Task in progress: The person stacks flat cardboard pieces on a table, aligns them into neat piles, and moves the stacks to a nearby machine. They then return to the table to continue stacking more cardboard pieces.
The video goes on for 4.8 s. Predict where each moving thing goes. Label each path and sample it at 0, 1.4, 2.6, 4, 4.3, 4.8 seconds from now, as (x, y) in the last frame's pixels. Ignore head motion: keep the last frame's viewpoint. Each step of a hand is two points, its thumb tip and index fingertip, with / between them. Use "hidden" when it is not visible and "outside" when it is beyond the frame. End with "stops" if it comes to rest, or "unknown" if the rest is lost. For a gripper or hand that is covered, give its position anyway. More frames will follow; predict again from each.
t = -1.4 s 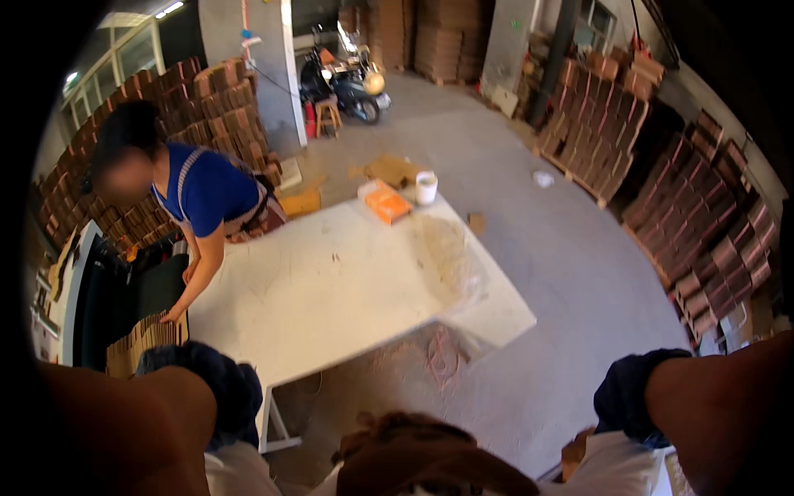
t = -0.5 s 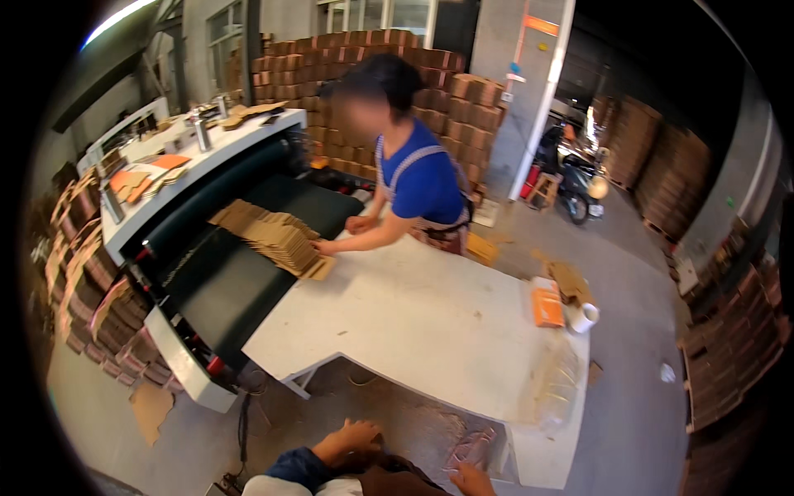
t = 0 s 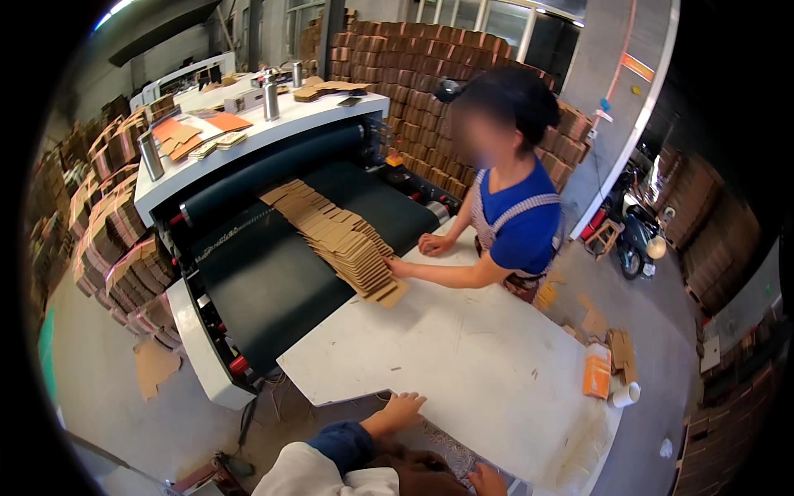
left hand: (420, 420)/(423, 402) (400, 452)/(398, 441) (248, 450)/(256, 453) (257, 452)/(263, 449) (281, 421)/(281, 416) (313, 421)/(311, 416)
right hand: (469, 481)/(474, 473) (444, 446)/(442, 441) (398, 448)/(394, 455) (378, 470)/(363, 454) (380, 425)/(384, 425) (380, 422)/(384, 421)

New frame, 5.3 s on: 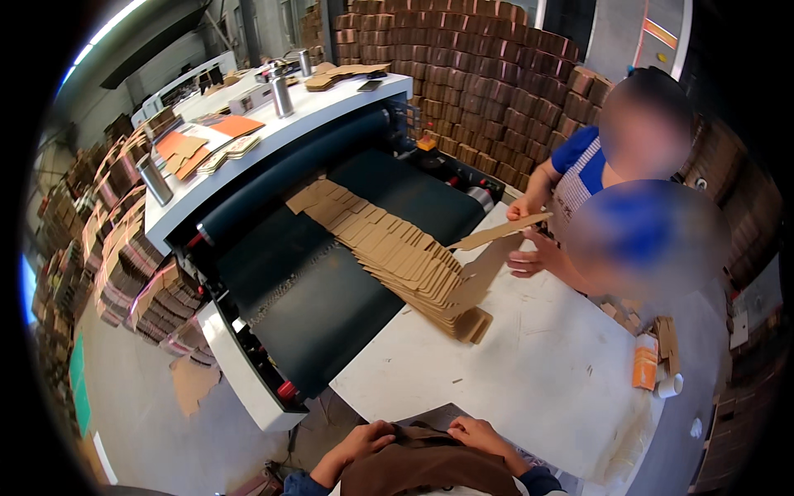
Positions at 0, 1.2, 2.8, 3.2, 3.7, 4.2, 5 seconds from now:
unfolded die-cut cardboard piece: hidden hidden (366, 303) (400, 334) (403, 338) (390, 310) (393, 343)
left hand: (393, 438)/(392, 429) (319, 242)/(318, 244) (328, 322)/(335, 327) (330, 226)/(311, 224) (324, 224)/(319, 230) (376, 285)/(380, 266) (362, 344)/(365, 337)
right hand: (450, 431)/(452, 426) (456, 442)/(466, 433) (382, 327)/(387, 320) (411, 362)/(422, 356) (413, 370)/(426, 361) (408, 352)/(417, 347) (429, 372)/(436, 380)

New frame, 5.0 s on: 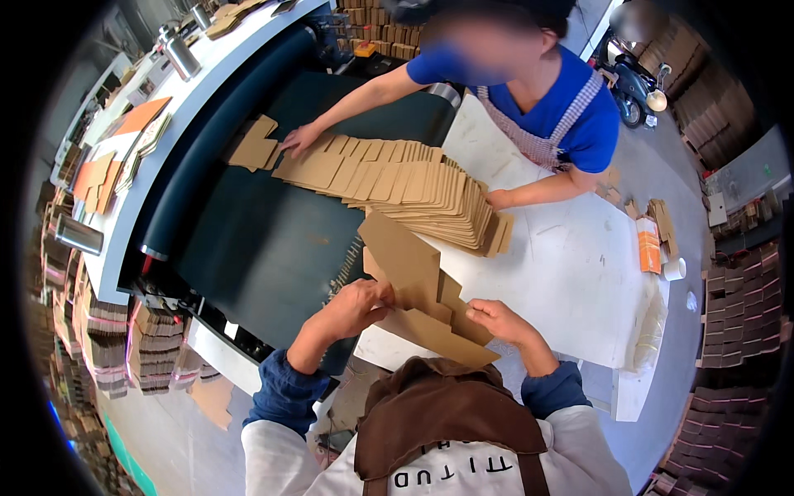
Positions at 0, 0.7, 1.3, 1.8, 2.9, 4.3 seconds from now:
unfolded die-cut cardboard piece: (419, 295) (522, 310) (505, 326) (514, 336) (602, 303) (654, 191)
left hand: (388, 311)/(388, 302) (490, 363)/(496, 357) (499, 353)/(503, 334) (454, 300)/(453, 301) (605, 341)/(593, 306) (602, 309)/(594, 305)
right hand: (467, 312)/(476, 318) (580, 306)/(575, 306) (526, 363)/(521, 360) (566, 378)/(562, 372) (609, 331)/(603, 328) (676, 216)/(672, 211)

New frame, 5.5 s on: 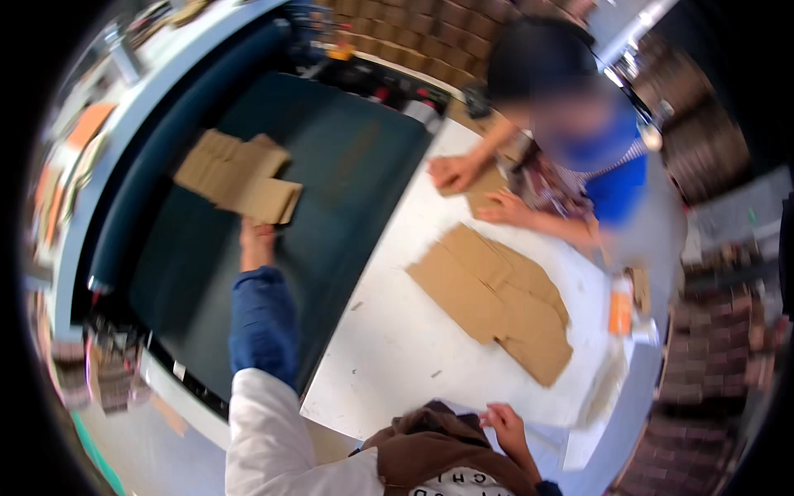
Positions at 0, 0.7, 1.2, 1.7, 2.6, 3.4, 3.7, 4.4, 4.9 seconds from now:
large stack of flat cardboard blanks: (502, 298) (502, 298) (502, 298) (502, 298) (502, 298) (502, 298) (508, 325) (483, 297) (526, 324)
small bunch of flat cardboard blanks: (254, 184) (353, 294) (386, 384) (423, 371) (461, 279) hidden hidden hidden hidden
left hand: (236, 213)/(246, 207) (356, 341)/(363, 332) (311, 356)/(315, 336) (351, 339)/(370, 323) (437, 289)/(401, 278) (411, 314)/(401, 308) (445, 286)/(424, 276) (445, 231)/(437, 239) (469, 302)/(473, 293)
right hand: (488, 412)/(485, 407) (444, 327)/(435, 312) (409, 397)/(414, 359) (431, 387)/(433, 358) (481, 236)/(482, 248) (544, 298)/(539, 309) (543, 313)/(529, 321) (512, 285)/(495, 277) (569, 340)/(556, 318)

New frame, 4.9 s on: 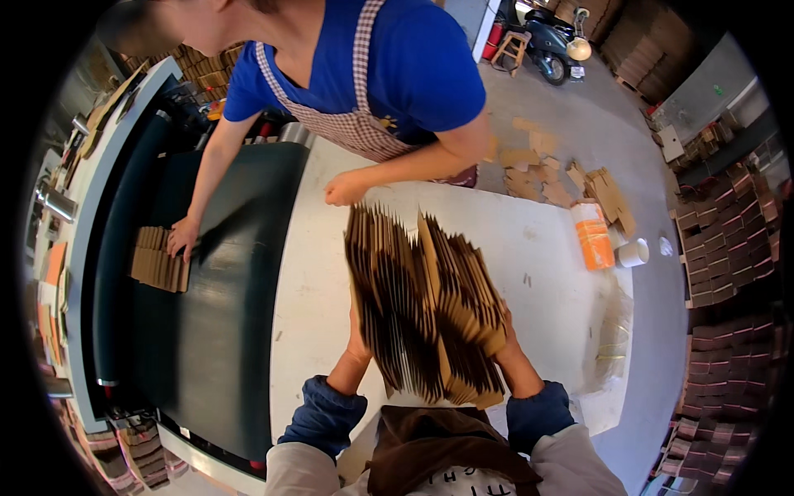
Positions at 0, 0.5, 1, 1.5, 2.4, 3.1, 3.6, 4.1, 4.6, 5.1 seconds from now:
large stack of flat cardboard blanks: (424, 308) (532, 348) (525, 328) (561, 328) (627, 333) stops
left hand: (371, 299)/(382, 287) (451, 360)/(439, 321) (454, 336)/(435, 305) (503, 333)/(490, 312) (567, 328)/(546, 299) unknown
right hand: (495, 310)/(479, 285) (550, 342)/(537, 324) (540, 338)/(538, 315) (565, 340)/(562, 324) (611, 342)/(607, 328) (607, 345)/(611, 330) stops

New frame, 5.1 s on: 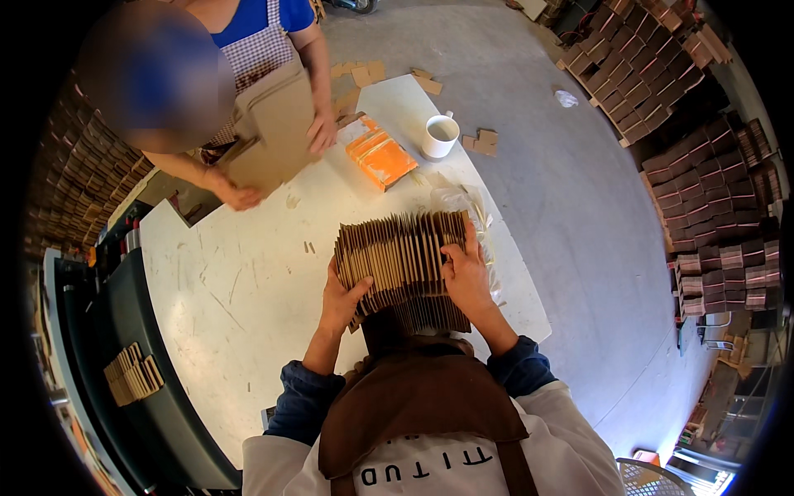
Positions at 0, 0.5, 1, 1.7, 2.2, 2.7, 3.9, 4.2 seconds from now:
right hand: (445, 264)/(446, 250) (425, 267)/(445, 249) (435, 265)/(431, 254) (410, 272)/(432, 252) (436, 267)/(428, 256) (411, 267)/(431, 253) (426, 275)/(421, 260) (432, 273)/(424, 258)

